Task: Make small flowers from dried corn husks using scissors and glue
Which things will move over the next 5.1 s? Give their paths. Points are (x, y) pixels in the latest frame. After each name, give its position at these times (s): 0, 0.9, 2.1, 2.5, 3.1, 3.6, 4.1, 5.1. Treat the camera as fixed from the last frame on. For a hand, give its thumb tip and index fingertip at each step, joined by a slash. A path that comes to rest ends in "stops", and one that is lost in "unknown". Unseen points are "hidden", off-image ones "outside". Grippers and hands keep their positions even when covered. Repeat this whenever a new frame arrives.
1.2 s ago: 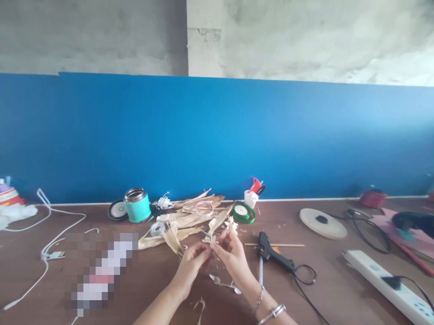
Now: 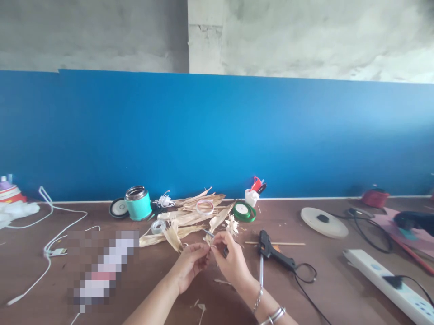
left hand: (210, 247)/(209, 253) (205, 241)/(202, 247) (209, 244)/(207, 249) (210, 244)/(209, 247) (211, 245)/(211, 250) (208, 245)/(210, 247) (210, 248)/(215, 245) (209, 251)/(215, 244)
right hand: (214, 248)/(214, 243) outside/(215, 285) (211, 246)/(212, 248) (212, 247)/(212, 250) (212, 245)/(213, 250) (210, 246)/(209, 250) (213, 243)/(214, 250) (212, 243)/(214, 253)

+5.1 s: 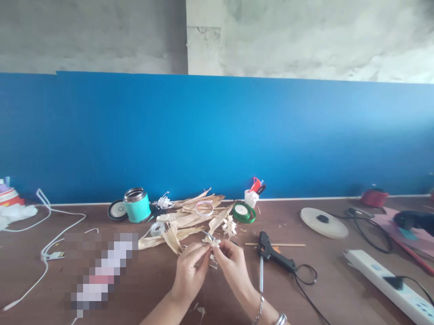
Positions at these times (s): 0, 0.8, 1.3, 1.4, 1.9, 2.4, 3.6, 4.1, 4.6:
left hand: (209, 253)/(215, 246) (209, 248)/(212, 250) (207, 247)/(207, 249) (207, 247)/(209, 250) (206, 249)/(209, 251) (204, 248)/(205, 248) (204, 245)/(205, 246) (208, 249)/(211, 252) (206, 251)/(206, 252)

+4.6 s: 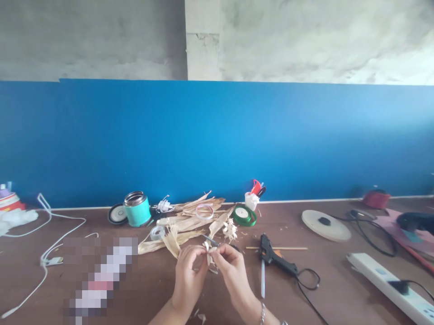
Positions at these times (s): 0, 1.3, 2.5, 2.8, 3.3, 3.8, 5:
small corn husk flower: (209, 249) (207, 248) (212, 249) (211, 249) (210, 249) (208, 254) (210, 258)
left hand: (207, 255)/(207, 256) (203, 254)/(205, 257) (210, 254)/(209, 247) (210, 250)/(214, 262) (210, 253)/(209, 261) (210, 258)/(209, 266) (208, 261)/(207, 269)
right hand: (210, 251)/(216, 261) (210, 251)/(216, 265) (215, 245)/(218, 254) (215, 248)/(218, 256) (214, 249)/(218, 259) (212, 254)/(214, 256) (220, 244)/(221, 255)

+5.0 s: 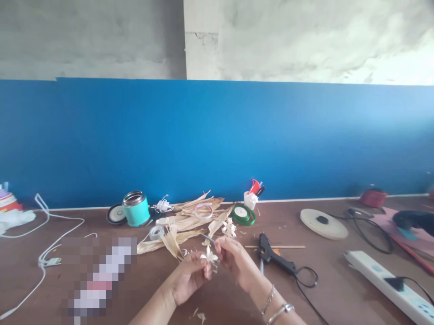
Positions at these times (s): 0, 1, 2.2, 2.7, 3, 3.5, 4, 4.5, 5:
small corn husk flower: (209, 257) (208, 248) (206, 240) stops
black hot glue gun: (271, 254) (271, 254) hidden (222, 260) stops
left hand: (207, 260)/(206, 268) (208, 253)/(208, 256) (205, 246)/(203, 251) (206, 247)/(204, 252) stops
right hand: (219, 243)/(220, 254) (208, 254)/(212, 259) unknown

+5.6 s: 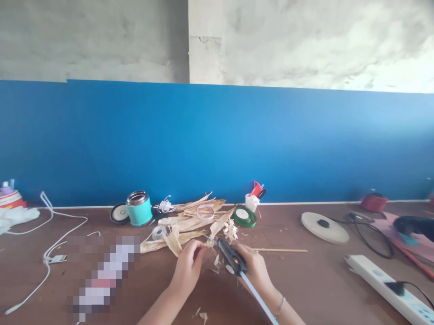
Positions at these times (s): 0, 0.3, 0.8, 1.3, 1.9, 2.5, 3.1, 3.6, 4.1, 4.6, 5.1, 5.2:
small corn husk flower: (209, 243) (200, 234) (201, 235) (201, 235) (206, 240) (209, 244) stops
black hot glue gun: (232, 256) (250, 244) (261, 250) (269, 257) stops
corn husk petal: (230, 269) (230, 269) (230, 269) (223, 259) (215, 247) hidden hidden hidden hidden hidden hidden hidden
left hand: (206, 248)/(205, 252) (199, 238)/(198, 246) (202, 242)/(200, 247) (202, 242)/(200, 248) (205, 245)/(202, 250) (208, 251)/(208, 254) stops
right hand: (230, 262)/(230, 258) (259, 257)/(251, 249) (268, 257)/(259, 249) (222, 262)/(217, 263) (216, 247)/(216, 250) (215, 248)/(215, 251) (215, 247)/(216, 251) (216, 247)/(215, 250) (216, 250)/(218, 242) (216, 249)/(218, 245) (216, 250)/(217, 245) (218, 250)/(218, 242)

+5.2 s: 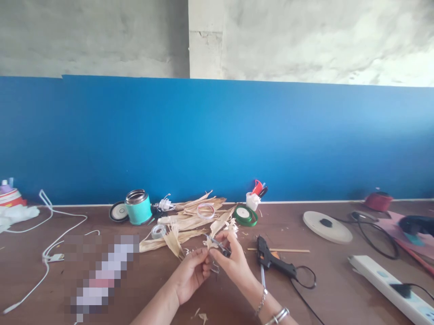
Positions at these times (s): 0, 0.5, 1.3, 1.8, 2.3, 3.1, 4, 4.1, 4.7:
small corn husk flower: (209, 244) (205, 240) (209, 241) (210, 242) (202, 237) (191, 233) stops
black-handled scissors: (222, 248) (222, 248) hidden hidden (222, 246) (223, 254) (207, 261) stops
left hand: (209, 250)/(207, 256) (205, 246)/(202, 250) (204, 245)/(198, 248) (209, 249)/(210, 251) (201, 241)/(201, 247) (192, 236)/(191, 240) stops
right hand: (218, 249)/(218, 241) (236, 270)/(231, 270) (216, 251)/(218, 247) (214, 251)/(217, 251) (239, 255)/(227, 243) (217, 257)/(219, 248) (202, 271)/(205, 267) stops

